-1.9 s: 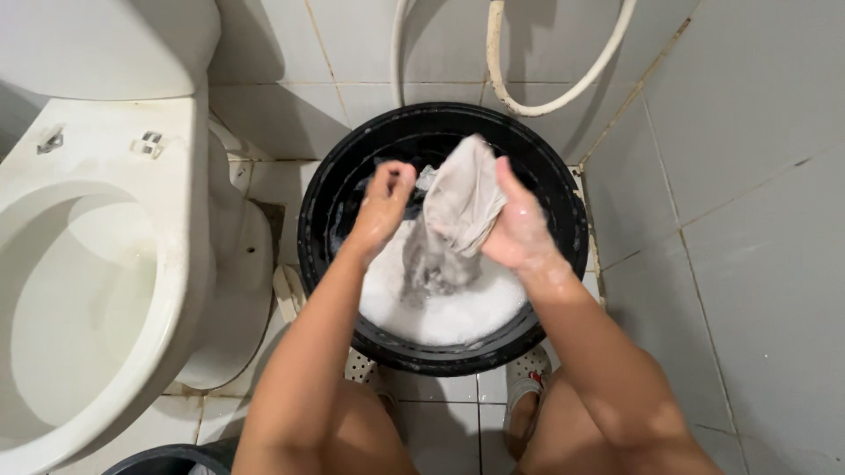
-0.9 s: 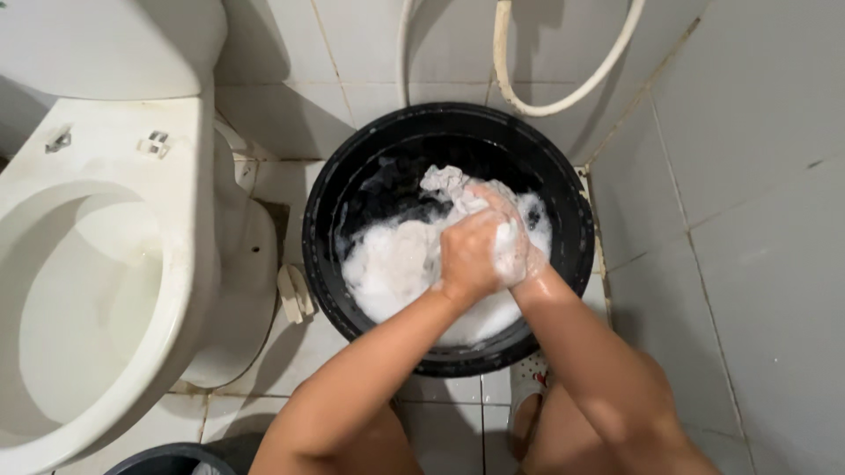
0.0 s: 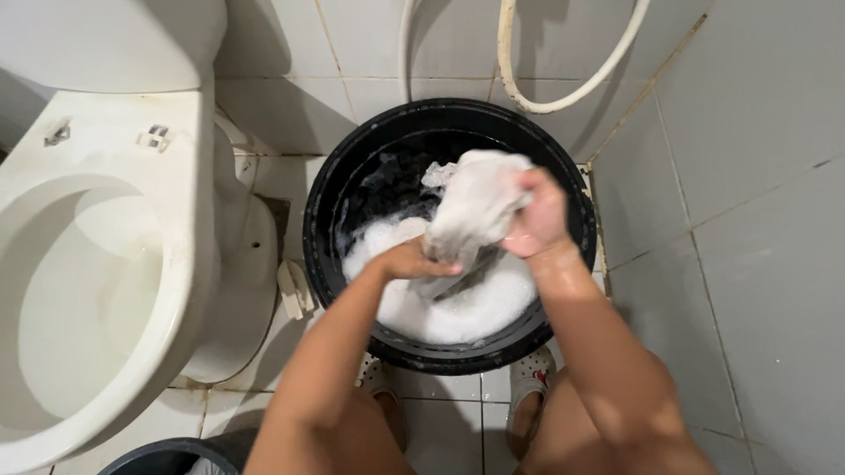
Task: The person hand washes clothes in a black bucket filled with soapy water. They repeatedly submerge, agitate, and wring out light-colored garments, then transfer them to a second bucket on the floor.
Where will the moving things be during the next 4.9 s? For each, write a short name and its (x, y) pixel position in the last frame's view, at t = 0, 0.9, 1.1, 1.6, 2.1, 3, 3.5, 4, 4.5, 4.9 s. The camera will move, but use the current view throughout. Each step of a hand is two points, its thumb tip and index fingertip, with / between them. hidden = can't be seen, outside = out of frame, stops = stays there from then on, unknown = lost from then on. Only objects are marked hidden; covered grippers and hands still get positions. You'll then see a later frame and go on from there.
wet white garment: (473, 211) (476, 233) (476, 213) (526, 220) (452, 217) (456, 250) (506, 223) (484, 276) (465, 288) (469, 334)
left hand: (451, 271)/(443, 237) (495, 220)/(488, 218) (452, 227)/(438, 178) (467, 293)/(465, 244) (418, 178)/(409, 165) (442, 293)/(448, 239) (463, 292)/(463, 269) (500, 259)/(490, 240) (456, 328)/(440, 303) (470, 320)/(458, 295)
right hand: (527, 173)/(485, 165) (485, 180)/(471, 186) (492, 170)/(476, 172) (605, 145)/(570, 131) (518, 177)/(488, 193) (467, 213)/(442, 208) (563, 219)/(521, 160) (498, 241)/(465, 245) (473, 304)/(476, 302) (488, 332)/(484, 320)

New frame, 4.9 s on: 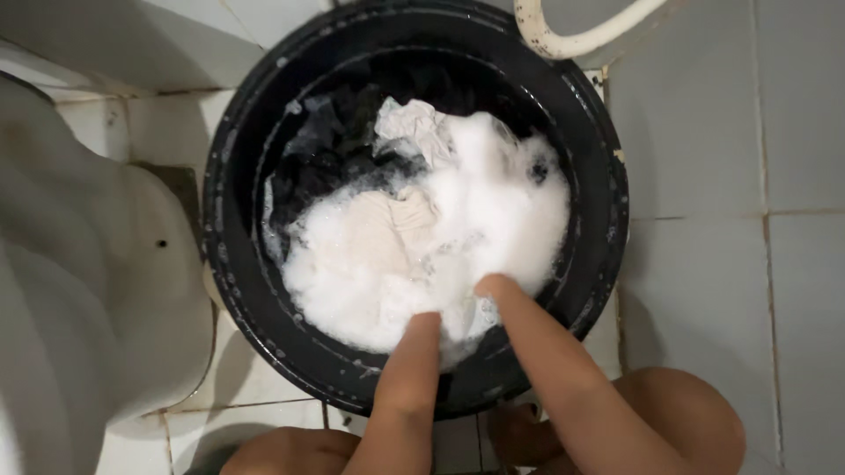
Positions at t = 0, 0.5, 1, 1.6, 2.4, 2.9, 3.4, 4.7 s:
wet white garment: (457, 297) (458, 269) (452, 255) (431, 260) (454, 275) (463, 249) (429, 269) (436, 271)
left hand: (457, 282)/(441, 252) (393, 282)/(397, 244) (471, 257)/(444, 240) (408, 247)/(371, 156) (476, 248)/(466, 236) (422, 256)/(397, 199) (403, 267)/(402, 230) (389, 216)/(379, 218)
right hand: (479, 293)/(472, 276) (544, 263)/(498, 238) (462, 225)/(436, 232) (455, 252)/(410, 272) (465, 222)/(426, 230) (519, 227)/(453, 212) (481, 237)/(445, 228) (467, 234)/(435, 227)

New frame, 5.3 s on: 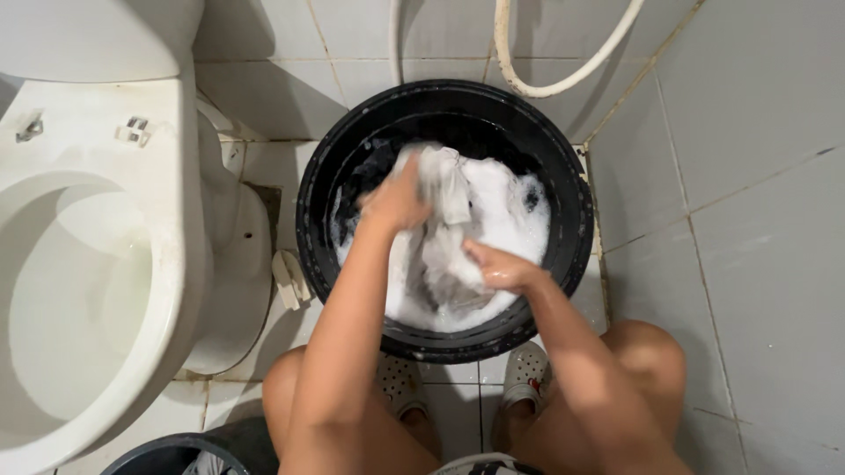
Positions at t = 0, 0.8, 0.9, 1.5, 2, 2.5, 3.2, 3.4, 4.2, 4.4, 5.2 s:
wet white garment: (446, 231) (468, 246) (466, 258) (456, 248) (471, 233) (462, 260) (455, 254) (470, 236) (467, 257) (443, 240) (464, 229)
left hand: (438, 202)/(423, 141) (475, 212)/(475, 208) (464, 207)/(464, 218) (427, 193)/(406, 141) (414, 234)/(399, 231) (477, 240)/(454, 220) (429, 314)/(423, 292) (437, 275)/(436, 265) (471, 261)/(459, 235) (409, 225)/(411, 204) (428, 211)/(442, 216)
right hand: (458, 283)/(451, 242) (499, 222)/(472, 228) (482, 226)/(461, 224) (480, 228)/(448, 234) (548, 183)/(506, 183) (481, 227)/(452, 227) (491, 219)/(435, 233) (555, 202)/(478, 196) (470, 225)/(445, 223) (478, 220)/(452, 215) (516, 192)/(482, 184)

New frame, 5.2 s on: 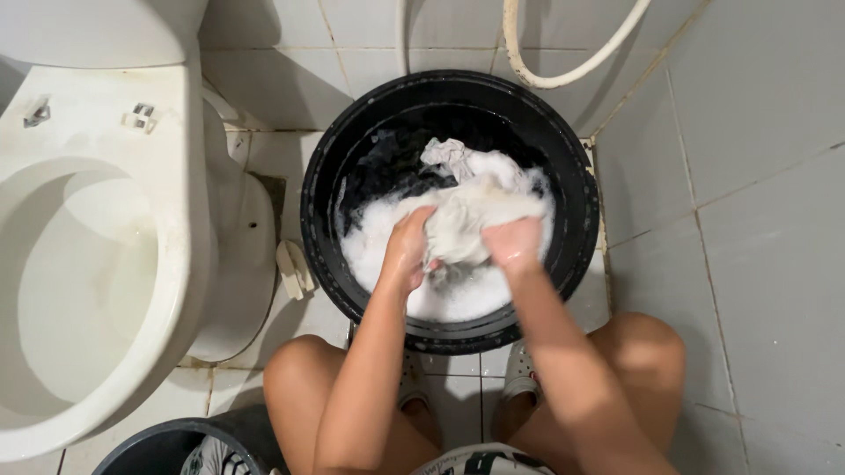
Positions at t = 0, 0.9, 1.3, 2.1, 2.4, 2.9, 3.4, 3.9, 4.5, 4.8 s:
wet white garment: (465, 227) (437, 208) (459, 228) (465, 238) (471, 222) (464, 239) (458, 234) (473, 208) (466, 241) (455, 239)
left hand: (428, 209)/(442, 213) (317, 190)/(332, 150) (475, 194)/(460, 193) (455, 239)/(443, 215) (413, 233)/(407, 215) (493, 240)/(472, 228) (462, 204)/(444, 175) (412, 239)/(419, 227) (500, 229)/(474, 209) (428, 193)/(391, 177)
right hand: (516, 190)/(483, 182) (563, 162)/(561, 153) (475, 213)/(449, 215) (505, 194)/(454, 197) (562, 176)/(504, 175) (476, 215)/(443, 219) (455, 249)/(460, 244) (529, 176)/(501, 168) (476, 212)/(452, 210) (480, 213)/(455, 212)

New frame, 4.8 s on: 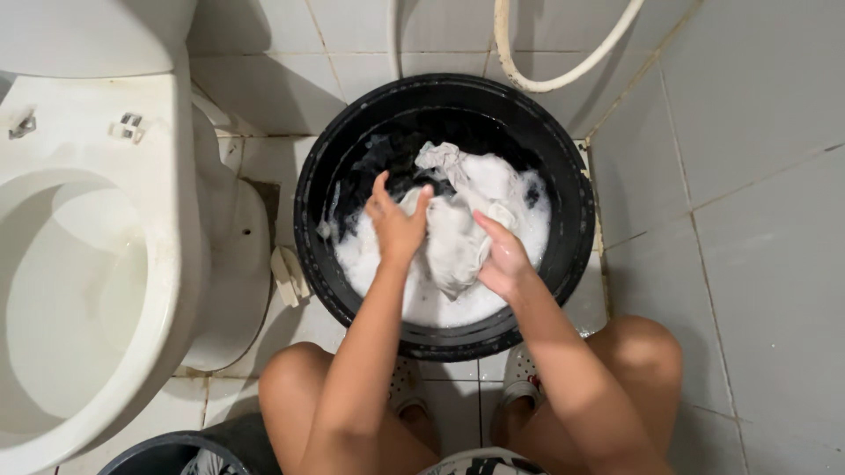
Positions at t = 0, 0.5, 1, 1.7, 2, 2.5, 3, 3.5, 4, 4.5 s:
wet white garment: (454, 241) (476, 236) (464, 259) (447, 231) (429, 227) (431, 220) (449, 238) (442, 243) (421, 219) (438, 255)
left hand: (427, 194)/(389, 178) (436, 278)/(432, 259) (468, 242)/(448, 218) (467, 274)/(448, 234) (374, 219)/(378, 195) (360, 170)/(395, 156) (466, 224)/(449, 219) (428, 234)/(424, 194) (346, 176)/(368, 170) (401, 196)/(397, 210)
right hand: (480, 215)/(454, 214) (501, 208)/(469, 200) (470, 229)/(445, 233) (492, 194)/(450, 190) (496, 209)/(512, 209) (513, 196)/(515, 201) (456, 220)/(434, 222) (438, 204)/(421, 209) (492, 186)/(459, 194) (456, 231)/(454, 239)

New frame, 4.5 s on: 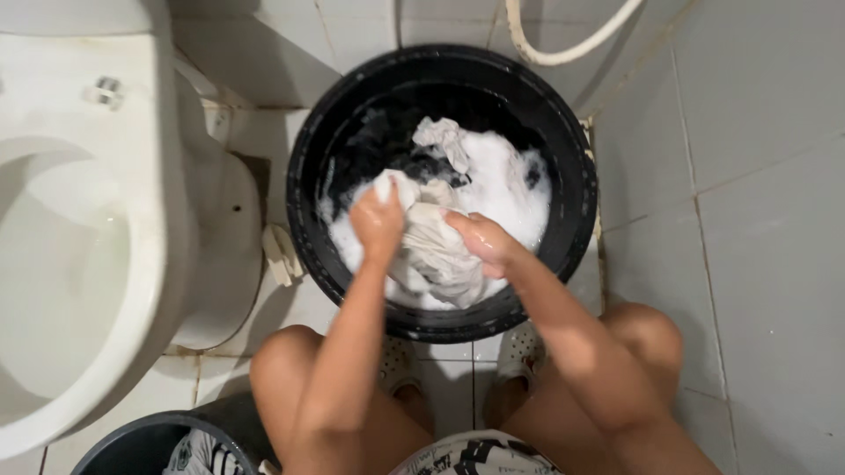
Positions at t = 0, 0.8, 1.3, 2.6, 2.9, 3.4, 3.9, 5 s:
wet white garment: (433, 240) (460, 296) (458, 243) (463, 194) (475, 158) (470, 191) (439, 175) (473, 202)
left hand: (396, 179)/(391, 194) (457, 295)/(450, 280) (409, 233)/(406, 240) (474, 205)/(469, 136) (432, 169)/(426, 148) (483, 133)/(474, 134) (414, 79)/(418, 100) (504, 152)/(498, 155)
right hand: (452, 216)/(450, 224) (467, 289)/(471, 269) (525, 218)/(522, 226) (485, 158)/(470, 148) (570, 112)/(524, 110) (492, 139)/(456, 149) (434, 197)/(435, 186) (490, 157)/(463, 162)

